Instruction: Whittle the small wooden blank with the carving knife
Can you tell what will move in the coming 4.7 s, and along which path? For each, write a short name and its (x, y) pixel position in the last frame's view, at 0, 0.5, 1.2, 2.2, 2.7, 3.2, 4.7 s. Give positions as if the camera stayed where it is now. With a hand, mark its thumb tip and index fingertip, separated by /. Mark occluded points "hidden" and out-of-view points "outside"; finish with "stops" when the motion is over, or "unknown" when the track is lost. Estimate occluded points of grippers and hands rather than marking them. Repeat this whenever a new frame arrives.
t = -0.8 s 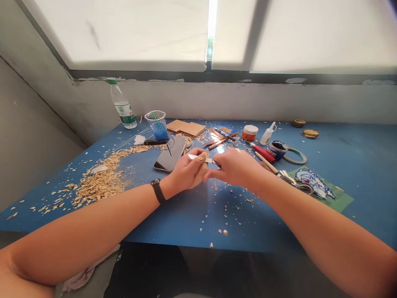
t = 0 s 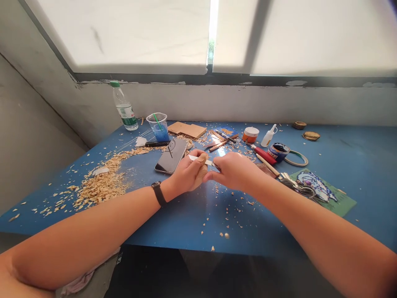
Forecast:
red-handled carving knife: (212, 163) (210, 171) (210, 171) (211, 171) (211, 168) (211, 169) (210, 174)
left hand: (205, 154)/(206, 159) (208, 163)/(210, 160) (209, 162)/(210, 161) (204, 163)/(210, 160) (201, 162)/(207, 159) (205, 157)/(208, 159) (206, 162)/(212, 159)
right hand: (202, 175)/(219, 173) (206, 176)/(214, 177) (205, 177)/(214, 178) (205, 178)/(214, 179) (204, 173)/(215, 174) (203, 177)/(216, 179) (201, 181)/(218, 186)

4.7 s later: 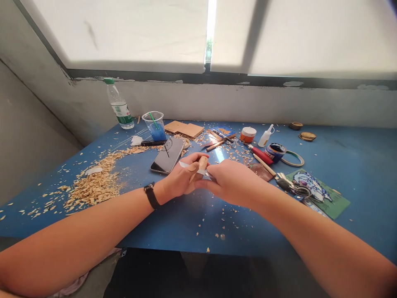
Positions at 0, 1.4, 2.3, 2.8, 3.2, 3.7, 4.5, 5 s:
left hand: (202, 162)/(209, 159) (204, 167)/(207, 159) (210, 165)/(212, 161) (212, 165)/(205, 165) (207, 164)/(205, 164) (206, 165)/(206, 163) (203, 164)/(206, 163) (204, 162)/(207, 164)
right hand: (197, 181)/(214, 186) (197, 186)/(206, 177) (203, 181)/(215, 180) (200, 179)/(211, 173) (203, 180)/(213, 180) (202, 178)/(214, 178) (201, 179)/(216, 182) (201, 181)/(216, 183)

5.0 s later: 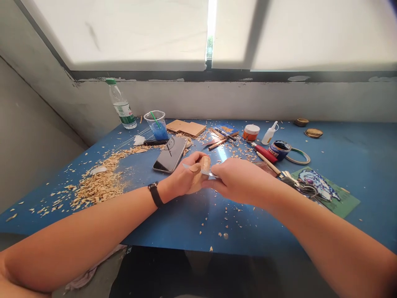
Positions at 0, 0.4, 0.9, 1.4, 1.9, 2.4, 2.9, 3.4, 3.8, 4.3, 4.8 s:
small wooden blank: (202, 170) (199, 172) (199, 172) (195, 177) (199, 172) (194, 177) (198, 173) (196, 176) (196, 175) (199, 175) (195, 179)
red-handled carving knife: (210, 174) (208, 169) (208, 171) (213, 165) (207, 171) (212, 165) (207, 174) (208, 168) (211, 169) (209, 173) (211, 165)
left hand: (206, 161)/(208, 163) (204, 161)/(205, 163) (204, 162)/(207, 162) (203, 154)/(205, 161) (205, 163)/(206, 162) (201, 152)/(203, 161) (203, 161)/(207, 162) (203, 157)/(205, 163) (201, 152)/(204, 163) (203, 164)/(206, 161) (200, 153)/(204, 162)
right hand: (203, 180)/(218, 182) (200, 176)/(217, 179) (201, 178)/(217, 183) (196, 178)/(219, 178) (200, 179)/(216, 183) (197, 176)/(219, 178) (199, 183)/(217, 183) (199, 176)/(217, 178) (199, 178)/(219, 180) (203, 184)/(218, 181) (197, 181)/(220, 176)

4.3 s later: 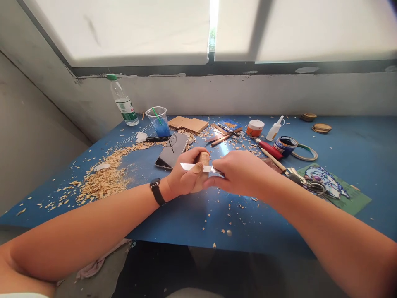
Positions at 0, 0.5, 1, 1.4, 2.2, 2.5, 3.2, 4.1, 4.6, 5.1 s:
red-handled carving knife: (212, 170) (214, 161) (214, 169) (215, 164) (214, 168) (214, 163) (214, 168) (219, 156) (215, 168) (215, 161)
left hand: (206, 160)/(209, 157) (202, 148)/(207, 158) (210, 160)/(214, 160) (210, 155)/(210, 162) (210, 159)/(211, 165) (208, 154)/(209, 163) (208, 160)/(212, 162) (205, 147)/(198, 167) (214, 165)/(211, 170) (206, 158)/(206, 166)
right hand: (206, 180)/(221, 178) (200, 177)/(223, 172) (206, 187)/(220, 177) (200, 180)/(224, 174) (203, 189)/(222, 176) (202, 181)/(224, 172) (206, 192)/(224, 177) (203, 176)/(230, 169) (207, 192)/(226, 178) (204, 179)/(224, 170)

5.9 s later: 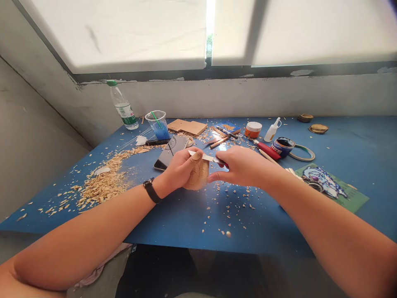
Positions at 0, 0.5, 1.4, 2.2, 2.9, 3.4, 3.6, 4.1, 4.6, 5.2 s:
small wooden blank: (197, 172) (199, 167) (195, 156) (194, 158) (197, 157) (201, 158) (201, 157) (197, 158) (204, 155) (199, 158)
red-handled carving knife: (215, 160) (215, 154) (207, 159) (203, 157) (207, 160) (207, 166) (209, 164) (210, 157) (210, 164) (215, 159)
left hand: (203, 150)/(204, 161) (203, 148)/(203, 153) (207, 162)/(211, 154) (213, 156)/(215, 152) (213, 160)/(211, 151) (218, 170)/(220, 155) (220, 168)/(221, 170) (217, 158)/(212, 153) (220, 164)/(218, 171) (220, 156)/(214, 154)
right hand: (207, 179)/(224, 169) (214, 172)/(225, 163) (204, 163)/(203, 161) (212, 162)/(211, 160) (215, 168)/(214, 168) (219, 163)/(217, 165) (221, 163)/(218, 165) (222, 164)/(220, 166) (225, 164)/(222, 166) (227, 166)/(224, 168)

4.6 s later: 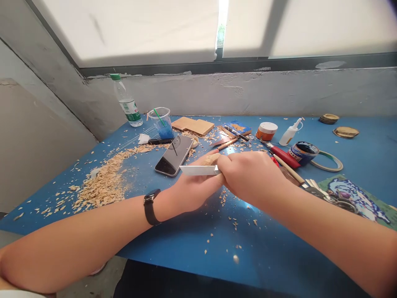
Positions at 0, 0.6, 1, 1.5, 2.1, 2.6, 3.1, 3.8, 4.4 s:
small wooden blank: (210, 161) (205, 165) (210, 164) (215, 164) (212, 162) (209, 169) (215, 164) (213, 165) (210, 177)
red-handled carving knife: (217, 170) (223, 164) (214, 172) (219, 172) (223, 168) (225, 163) (222, 173) (219, 169) (226, 166)
left hand: (229, 174)/(227, 181) (231, 165)/(222, 160) (228, 178)/(227, 160) (229, 179)/(234, 158) (233, 172)/(230, 165) (233, 167)/(224, 158) (234, 176)/(224, 186) (233, 174)/(228, 171) (216, 161)/(224, 153)
right hand: (235, 172)/(231, 174) (236, 173)/(233, 176) (224, 176)/(220, 171) (228, 175)/(229, 174) (241, 170)/(236, 172) (242, 171)/(239, 174) (242, 173)/(239, 177) (232, 176)/(233, 175) (218, 174)/(238, 174)

